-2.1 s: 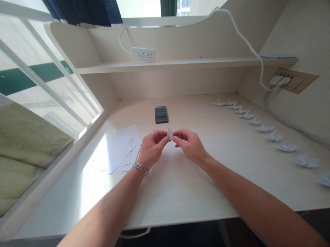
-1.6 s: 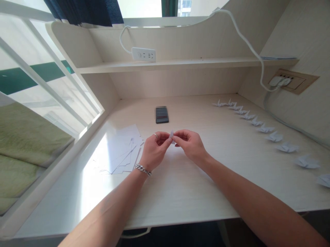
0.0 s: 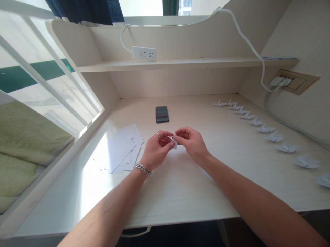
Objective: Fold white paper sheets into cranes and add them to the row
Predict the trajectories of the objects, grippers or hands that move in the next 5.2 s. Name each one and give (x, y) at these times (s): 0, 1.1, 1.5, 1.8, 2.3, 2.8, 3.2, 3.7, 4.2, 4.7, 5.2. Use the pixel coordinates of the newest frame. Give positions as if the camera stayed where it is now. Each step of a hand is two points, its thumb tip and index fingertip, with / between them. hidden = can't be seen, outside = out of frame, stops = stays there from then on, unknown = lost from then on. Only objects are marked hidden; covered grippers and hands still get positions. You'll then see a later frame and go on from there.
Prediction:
white paper crane: (174, 142) (171, 138) (172, 141) (172, 142) (173, 141) (172, 144) (172, 145) (172, 142) (171, 141) (169, 137) (170, 137)
left hand: (177, 143)/(174, 137) (172, 136)/(172, 134) (175, 139)/(172, 138) (175, 140)/(171, 140) (175, 138)/(171, 137) (175, 143)/(173, 140) (175, 144)/(172, 140) (174, 140)/(170, 137) (174, 139)/(170, 136) (172, 136)/(166, 132) (172, 137)/(166, 133)
right hand: (174, 137)/(177, 135) (172, 139)/(173, 136) (173, 140)/(173, 138) (173, 142)/(175, 139) (174, 141)/(174, 138) (177, 144)/(174, 145) (176, 144)/(174, 146) (176, 140)/(172, 144) (176, 139)/(172, 142) (173, 138)/(172, 139) (171, 139)/(172, 142)

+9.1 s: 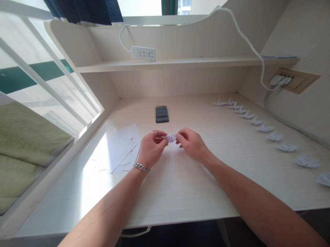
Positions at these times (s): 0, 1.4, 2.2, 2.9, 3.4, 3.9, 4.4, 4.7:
white paper crane: (171, 139) (174, 142) (174, 135) (174, 138) (174, 136) (174, 136) (175, 134) (177, 131)
left hand: (169, 140)/(167, 137) (174, 140)/(172, 149) (171, 135)/(169, 143) (173, 137)/(170, 145) (170, 134)/(167, 142) (172, 135)/(166, 143) (169, 133)/(164, 141) (161, 129)/(158, 137)
right hand: (176, 135)/(176, 138) (173, 143)/(178, 148) (179, 133)/(177, 141) (176, 136)/(178, 143) (180, 132)/(181, 139) (185, 124)/(184, 137) (179, 131)/(183, 136) (181, 130)/(185, 135)

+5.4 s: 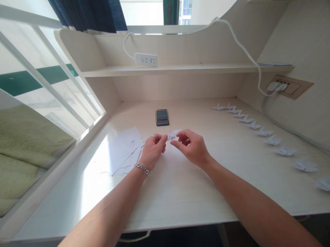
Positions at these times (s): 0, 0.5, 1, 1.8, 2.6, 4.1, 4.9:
white paper crane: (173, 136) (176, 134) (176, 135) (176, 135) (187, 126) (220, 108) (220, 109)
left hand: (168, 134)/(165, 142) (172, 138)/(169, 144) (169, 135)/(164, 143) (172, 139)/(169, 144) (172, 142)/(169, 149) unknown
right hand: (174, 140)/(177, 138) (177, 137)/(179, 140) (180, 136)/(180, 139) (179, 136)/(179, 139) (191, 128)/(189, 130) (221, 110)/(221, 110) (222, 112)/(222, 112)

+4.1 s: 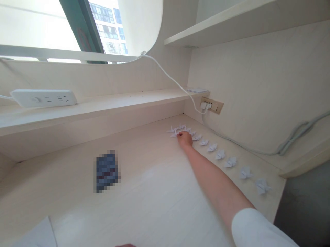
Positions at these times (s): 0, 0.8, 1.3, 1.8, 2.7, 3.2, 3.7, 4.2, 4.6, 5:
right hand: (178, 135)/(178, 135) (180, 139)/(180, 137) (143, 214)/(143, 216) (141, 230)/(142, 229) (140, 235)/(141, 235) outside (147, 225)/(150, 224) outside/(164, 244) outside outside

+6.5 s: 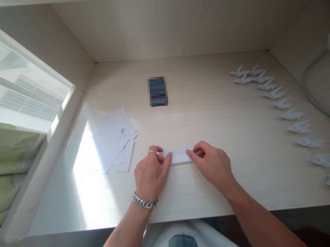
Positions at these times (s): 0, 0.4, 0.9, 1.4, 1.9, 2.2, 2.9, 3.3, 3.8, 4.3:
left hand: (169, 154)/(162, 153) (168, 154)/(161, 153) (169, 153)/(162, 155) (168, 153)/(162, 155) (169, 154)/(163, 157) (168, 154)/(163, 155) (169, 153)/(168, 153) (170, 153)/(172, 151) (172, 153)/(171, 151) (171, 170)/(180, 155)
right hand: (190, 151)/(194, 154) (191, 151)/(194, 154) (190, 150)/(195, 155) (190, 150)/(195, 155) (191, 150)/(195, 155) (190, 151)/(195, 155) (190, 151)/(195, 154) (189, 154)/(179, 154) (176, 171)/(177, 153) (176, 174)/(180, 152)

